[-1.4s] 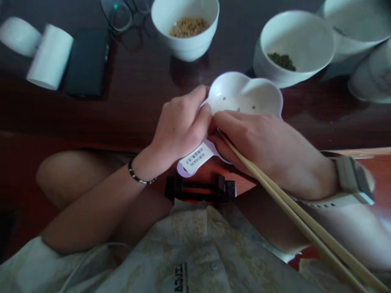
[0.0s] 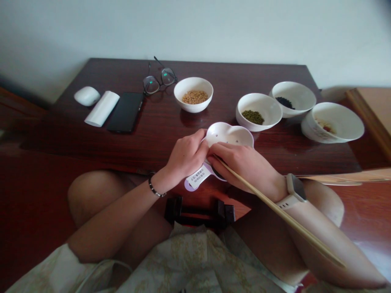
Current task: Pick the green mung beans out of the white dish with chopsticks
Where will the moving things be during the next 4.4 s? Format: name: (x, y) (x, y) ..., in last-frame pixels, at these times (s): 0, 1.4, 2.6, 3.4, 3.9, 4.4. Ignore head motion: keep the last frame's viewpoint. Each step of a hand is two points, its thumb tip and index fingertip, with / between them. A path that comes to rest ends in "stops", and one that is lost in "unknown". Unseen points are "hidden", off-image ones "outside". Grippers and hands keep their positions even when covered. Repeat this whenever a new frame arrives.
pair of wooden chopsticks: (278, 209) (322, 144) (310, 116) (288, 121) (281, 128) (289, 120)
left hand: (205, 140)/(205, 147) (206, 138)/(210, 141) stops
right hand: (210, 159)/(213, 162) (232, 136)/(238, 147) (234, 130)/(232, 150) (223, 143)/(226, 158) (224, 147)/(224, 161) (228, 139)/(230, 157)

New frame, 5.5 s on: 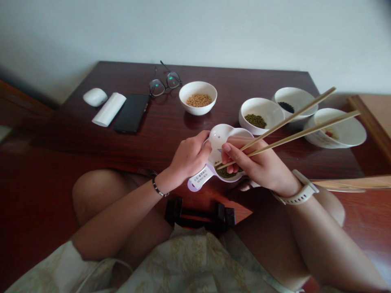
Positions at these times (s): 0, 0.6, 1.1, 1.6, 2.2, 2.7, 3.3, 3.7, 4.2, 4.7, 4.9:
pair of wooden chopsticks: (282, 133) (282, 133) (314, 117) (346, 100) (349, 96) (311, 110) (286, 126) (288, 125) (278, 130) (293, 127) (284, 136)
right hand: (224, 149)/(227, 165) (224, 149)/(228, 165) (252, 121)/(244, 147) (298, 88)/(284, 115) (309, 83)/(289, 107) (251, 124)/(247, 143) (236, 148)/(239, 161) (237, 147)/(239, 162) (230, 151)/(234, 167) (235, 147)/(236, 163) (228, 156)/(230, 166)

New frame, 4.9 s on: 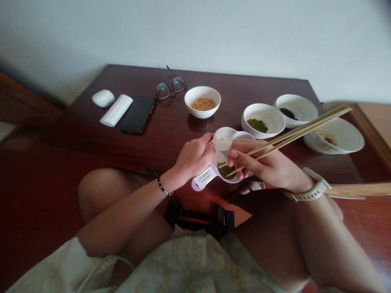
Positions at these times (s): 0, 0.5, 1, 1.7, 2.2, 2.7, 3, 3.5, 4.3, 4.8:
pair of wooden chopsticks: (285, 140) (284, 133) (284, 133) (284, 132) (287, 133) (286, 135) (287, 136) (285, 138) (279, 144) (276, 148)
right hand: (231, 158)/(233, 168) (232, 151)/(235, 163) (232, 150)/(234, 162) (231, 150)/(234, 162) (231, 151)/(234, 162) (228, 154)/(235, 165) (227, 155)/(236, 166) (225, 156)/(235, 167) (218, 164)/(230, 169) (216, 165)/(228, 169)

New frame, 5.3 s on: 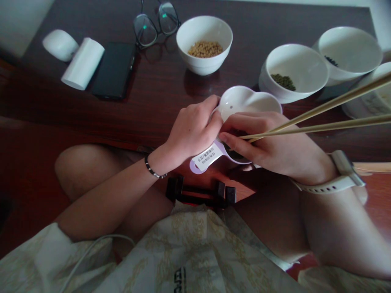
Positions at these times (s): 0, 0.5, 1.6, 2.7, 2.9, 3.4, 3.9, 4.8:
pair of wooden chopsticks: (315, 120) (310, 127) (298, 143) (314, 150) (312, 150) (311, 150) (304, 150) (294, 148)

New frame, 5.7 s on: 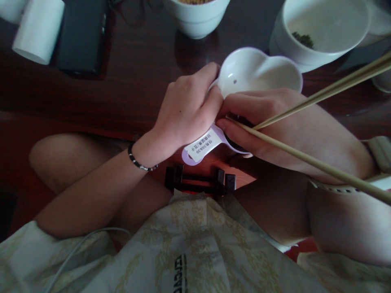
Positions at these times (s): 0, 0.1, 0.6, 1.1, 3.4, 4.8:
pair of wooden chopsticks: (318, 130) (318, 130) (315, 131) (312, 130) hidden (343, 141)
white flower-shaped dish with purple handle: (253, 100) (253, 100) (253, 100) (254, 99) (250, 108) (250, 108)

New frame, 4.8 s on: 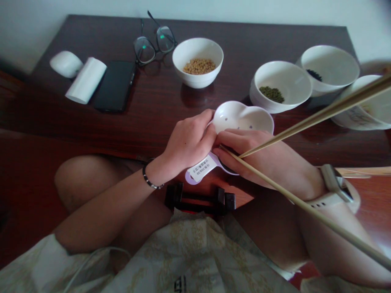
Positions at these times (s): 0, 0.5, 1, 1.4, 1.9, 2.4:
pair of wooden chopsticks: (307, 166) (306, 166) (300, 165) (292, 162) (285, 160) (277, 157)

